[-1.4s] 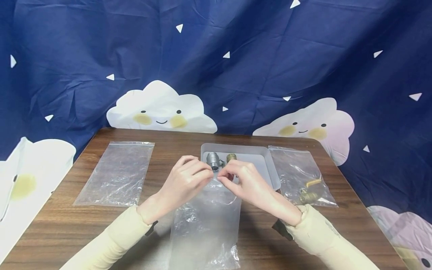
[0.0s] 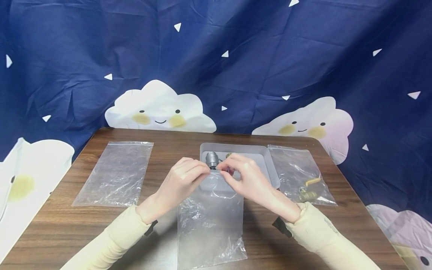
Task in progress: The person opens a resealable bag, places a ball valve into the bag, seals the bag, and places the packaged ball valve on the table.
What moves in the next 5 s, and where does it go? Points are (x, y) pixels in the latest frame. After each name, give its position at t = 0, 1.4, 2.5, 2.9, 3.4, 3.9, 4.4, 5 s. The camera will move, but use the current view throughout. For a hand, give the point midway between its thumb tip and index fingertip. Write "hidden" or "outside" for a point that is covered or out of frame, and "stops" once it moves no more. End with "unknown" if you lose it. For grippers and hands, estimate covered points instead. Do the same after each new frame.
left hand: (214, 172) (214, 176) (212, 175) (211, 176) (209, 178) (207, 178) (205, 182) (206, 188)
right hand: (224, 172) (222, 170) (226, 171) (228, 177) (230, 178) (232, 177) (235, 175) (237, 177)

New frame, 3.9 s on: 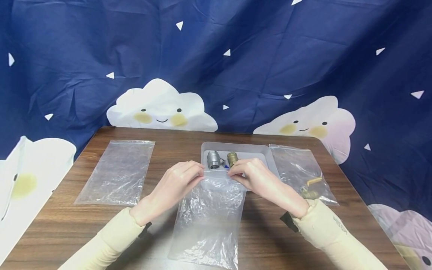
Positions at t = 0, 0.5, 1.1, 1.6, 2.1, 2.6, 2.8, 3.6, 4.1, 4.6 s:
clear resealable plastic bag: (209, 220) (213, 218) (221, 220) (208, 224) (213, 214) (214, 208) (213, 210) (213, 214) (216, 213) (216, 211)
left hand: (208, 177) (207, 181) (208, 187) (207, 181) (210, 178) (211, 176) (212, 179) stops
right hand: (234, 176) (236, 174) (238, 176) (233, 181) (234, 175) (236, 173) (236, 178) (231, 186) (240, 161) (249, 157)

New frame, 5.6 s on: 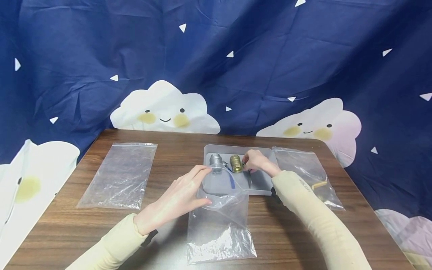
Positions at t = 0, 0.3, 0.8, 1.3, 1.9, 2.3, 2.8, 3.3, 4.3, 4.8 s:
brass ball valve with gray handle: (236, 164) (236, 164) (235, 164) (236, 163) (234, 155) (233, 149) (229, 146) (217, 158) (217, 178) (215, 187)
right hand: (249, 167) (249, 165) (248, 165) (248, 162) (247, 155) (246, 149) (244, 147) (231, 157) (232, 176) (234, 185)

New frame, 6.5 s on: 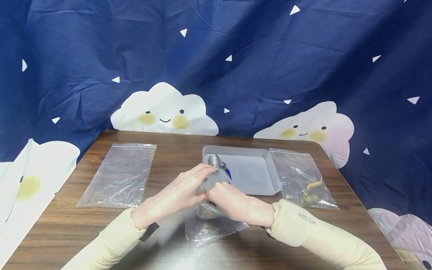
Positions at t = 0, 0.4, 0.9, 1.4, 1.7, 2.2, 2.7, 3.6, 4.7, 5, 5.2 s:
clear resealable plastic bag: (213, 212) (212, 209) (215, 208) (218, 207) (217, 207) (217, 205) (219, 198) (220, 184) (219, 187) stops
brass ball valve with gray handle: (208, 211) (210, 211) (210, 211) (210, 211) (210, 211) (210, 211) (215, 219) (215, 206) stops
left hand: (216, 183) (216, 184) (217, 184) (217, 191) (213, 181) (203, 180) (199, 168) (196, 160) (204, 162) (207, 163) (209, 167)
right hand: (216, 200) (221, 195) (232, 188) (249, 191) (256, 193) (259, 189) (261, 174) (267, 166) (254, 167) (254, 167) (249, 169)

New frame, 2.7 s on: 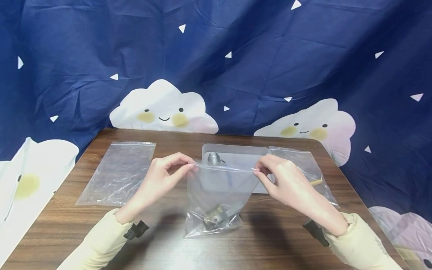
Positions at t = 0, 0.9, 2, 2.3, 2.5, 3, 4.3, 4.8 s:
clear resealable plastic bag: (219, 197) (220, 183) (218, 186) (218, 186) (218, 189) (220, 190) (220, 192) (221, 195)
brass ball valve with gray handle: (215, 218) (214, 205) stops
left hand: (199, 166) (195, 159) (203, 161) (206, 162) (208, 166) (212, 167) (225, 170) (226, 172)
right hand: (261, 172) (266, 164) (254, 165) (254, 165) (248, 168) (245, 168) (236, 170) (232, 173)

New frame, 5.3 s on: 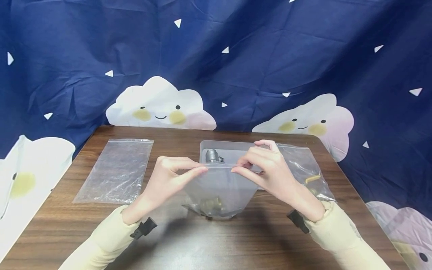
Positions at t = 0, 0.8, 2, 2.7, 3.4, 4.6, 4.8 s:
clear resealable plastic bag: (219, 191) (218, 188) (220, 192) (216, 189) (203, 193) (200, 192) (197, 193)
brass ball valve with gray handle: (211, 205) (210, 204) (209, 208) (209, 209) (203, 233) (201, 227) (198, 223)
left hand: (212, 170) (208, 167) (201, 162) (198, 160) (187, 154) (180, 153) (177, 154)
right hand: (242, 172) (265, 171) (250, 202) (238, 215) (229, 211) (223, 204) (219, 203)

